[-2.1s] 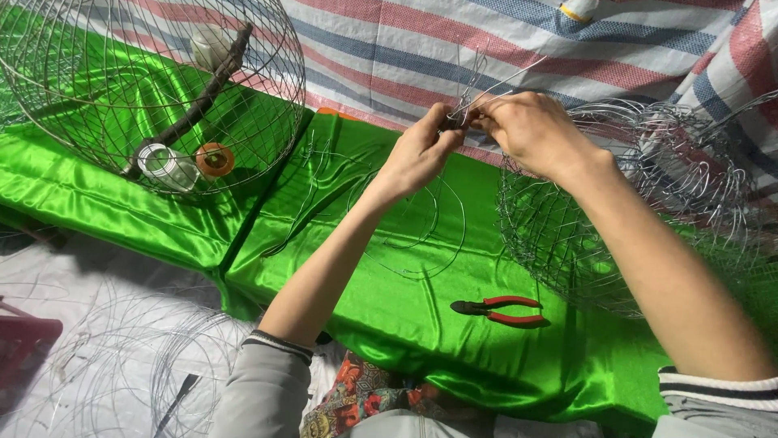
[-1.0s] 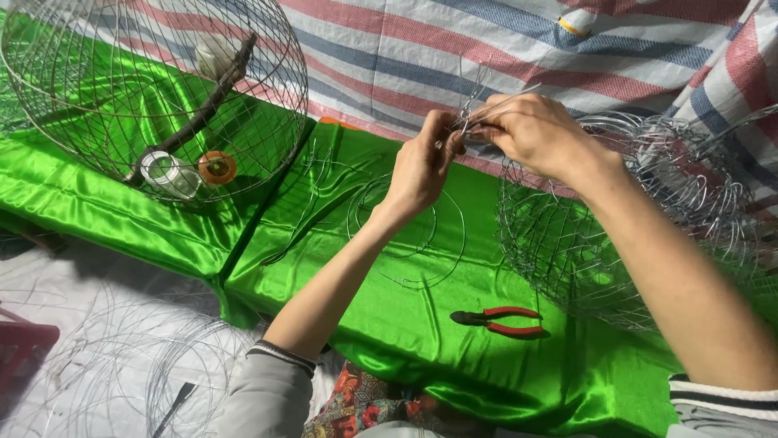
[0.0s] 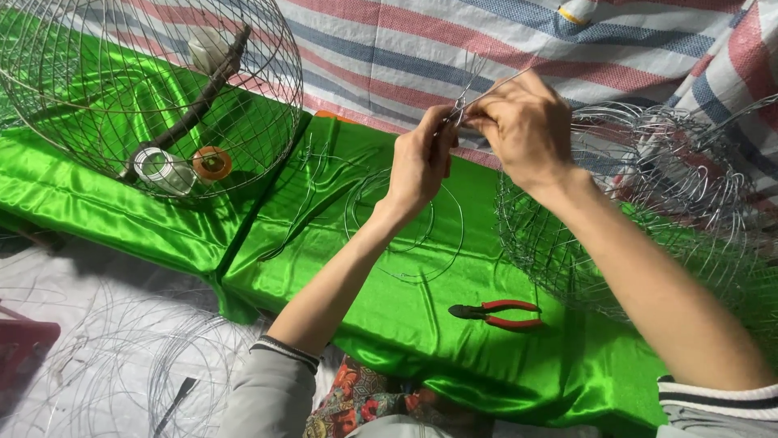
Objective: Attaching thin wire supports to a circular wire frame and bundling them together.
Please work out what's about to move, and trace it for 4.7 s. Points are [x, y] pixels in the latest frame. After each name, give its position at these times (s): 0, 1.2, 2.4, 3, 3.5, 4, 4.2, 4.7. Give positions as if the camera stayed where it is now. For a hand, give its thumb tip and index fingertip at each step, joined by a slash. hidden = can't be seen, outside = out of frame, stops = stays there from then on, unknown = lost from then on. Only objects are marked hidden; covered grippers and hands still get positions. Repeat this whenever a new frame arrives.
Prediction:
left hand: [452, 126]/[458, 119] [447, 125]/[457, 110] [448, 135]/[459, 111] [448, 126]/[460, 111] [444, 135]/[461, 115] [447, 133]/[457, 143] stops
right hand: [469, 118]/[478, 109] [468, 118]/[476, 122] [474, 130]/[483, 143] [464, 127]/[472, 129] [445, 127]/[472, 128] [446, 116]/[475, 135] [452, 113]/[476, 127] [455, 113]/[474, 125]

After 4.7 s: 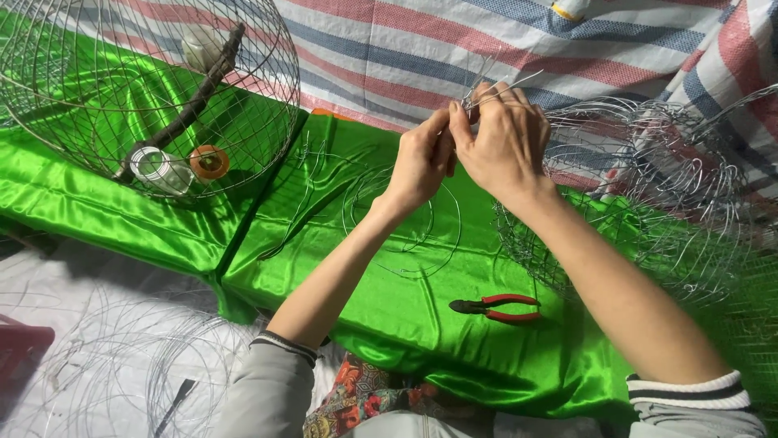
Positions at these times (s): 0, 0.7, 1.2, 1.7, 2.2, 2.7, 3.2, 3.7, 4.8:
left hand: [452, 131]/[464, 135] [454, 120]/[464, 122] [452, 116]/[461, 123] [455, 117]/[458, 126] [458, 120]/[464, 129] [431, 114]/[436, 112] [468, 80]/[469, 103] [477, 81]/[479, 97] [474, 78]/[477, 87]
right hand: [457, 107]/[475, 119] [466, 138]/[466, 121] [462, 109]/[450, 96] [461, 109]/[445, 100] [468, 106]/[448, 99] [465, 112]/[453, 110] [467, 111]/[459, 94] [470, 110]/[460, 95] [486, 94]/[484, 88]

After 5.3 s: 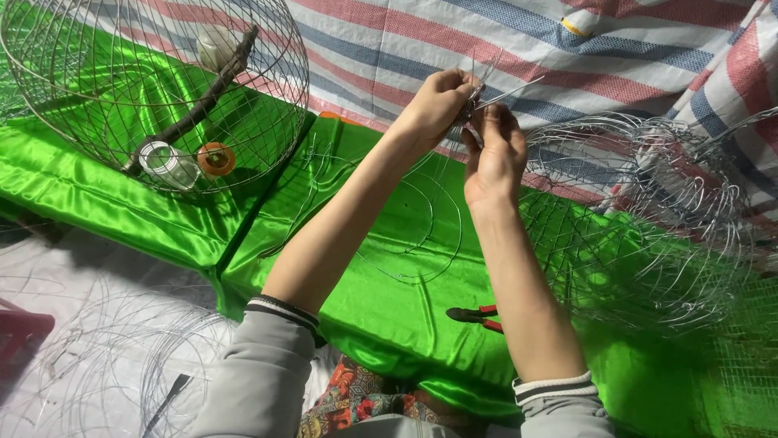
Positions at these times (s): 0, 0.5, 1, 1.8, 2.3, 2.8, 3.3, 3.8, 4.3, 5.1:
left hand: [476, 83]/[478, 90] [471, 82]/[470, 89] [462, 87]/[464, 92] [460, 96]/[462, 95] [389, 125]/[389, 116] [356, 217]/[351, 207] [356, 217]/[347, 210] [355, 212]/[348, 208] [354, 215]/[347, 213] [407, 260]/[405, 248]
right hand: [494, 111]/[493, 107] [496, 117]/[491, 112] [491, 113]/[495, 109] [476, 126]/[477, 109] [472, 142]/[474, 117] [463, 202]/[458, 187] [433, 227]/[432, 210] [429, 225]/[422, 216] [429, 237]/[424, 231] [428, 234]/[423, 231]

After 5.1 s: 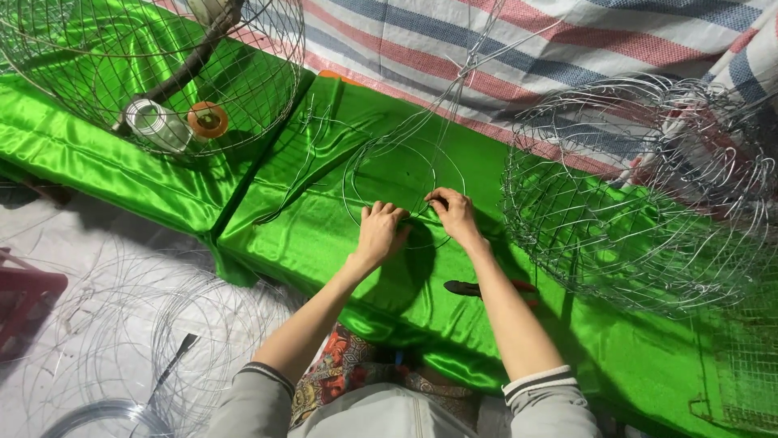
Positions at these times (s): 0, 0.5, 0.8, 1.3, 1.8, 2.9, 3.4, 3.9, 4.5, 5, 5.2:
circular wire frame with bundled thin wire supports: [429, 127] [423, 133] [428, 131] [435, 130] [441, 131] stops
left hand: [408, 231]/[406, 219] [405, 224]/[402, 221] [404, 224]/[401, 220] [405, 228]/[403, 221] [362, 187]/[354, 179] [360, 183]/[353, 179] stops
right hand: [431, 205]/[426, 202] [437, 203]/[429, 199] [439, 198]/[432, 195] stops

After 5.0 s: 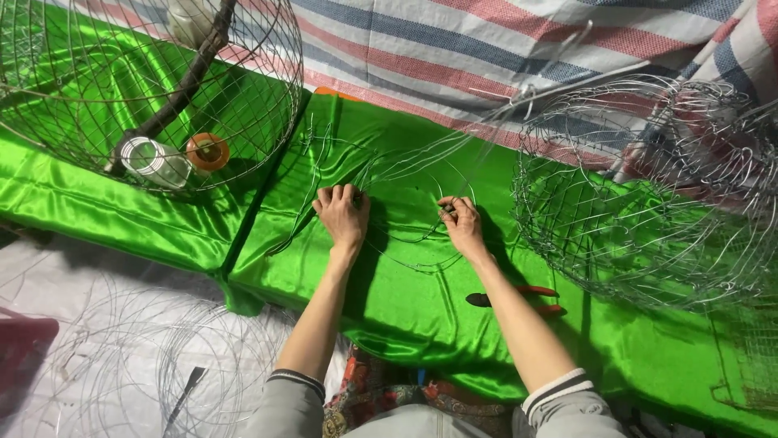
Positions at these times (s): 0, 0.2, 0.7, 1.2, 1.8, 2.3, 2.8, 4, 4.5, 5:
circular wire frame with bundled thin wire supports: [458, 148] [453, 144] [451, 144] [450, 146] [451, 145] [455, 138] [501, 122] [515, 124] [501, 138] [499, 133]
left hand: [363, 198]/[357, 197] [363, 197]/[356, 197] [362, 196]/[355, 195] [362, 198]/[355, 196] [363, 200]/[353, 195] [371, 189]/[359, 191] [354, 190]/[356, 189] [352, 187]/[360, 187] [357, 198]/[360, 201] [350, 194]/[356, 196]
right hand: [440, 213]/[439, 204] [443, 214]/[440, 202] [494, 147]/[495, 113] [472, 103]/[458, 94] [474, 90]/[450, 118] [498, 71]/[467, 99] [591, 8]/[549, 56] [703, 7]/[635, 52] [628, 58]/[584, 75] [667, 44]/[602, 55]

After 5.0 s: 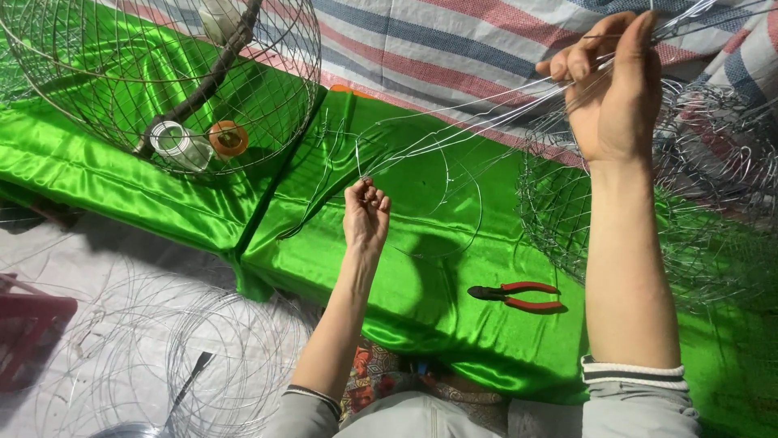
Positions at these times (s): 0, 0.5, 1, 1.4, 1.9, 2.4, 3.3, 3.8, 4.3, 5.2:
circular wire frame with bundled thin wire supports: [498, 120] [501, 114] [498, 110] [499, 110] [500, 106] [503, 108] [484, 118] [468, 140] [471, 142] [470, 136]
left hand: [358, 182]/[363, 184] [357, 181]/[364, 181] [355, 180]/[360, 182] [363, 182]/[363, 187] [375, 189]/[376, 166] [387, 199]/[382, 168] [388, 213]/[383, 192] [395, 220]/[374, 173] [390, 213]/[385, 181] [408, 199]/[410, 192]
right hand: [646, 28]/[590, 41] [667, 12]/[605, 30] [653, 11]/[597, 27] [638, 14]/[589, 28] [634, 6]/[585, 25] [621, 9]/[577, 26] [551, 39]/[514, 59] [502, 89]/[478, 98] [493, 90]/[512, 64] [435, 187]/[446, 180]

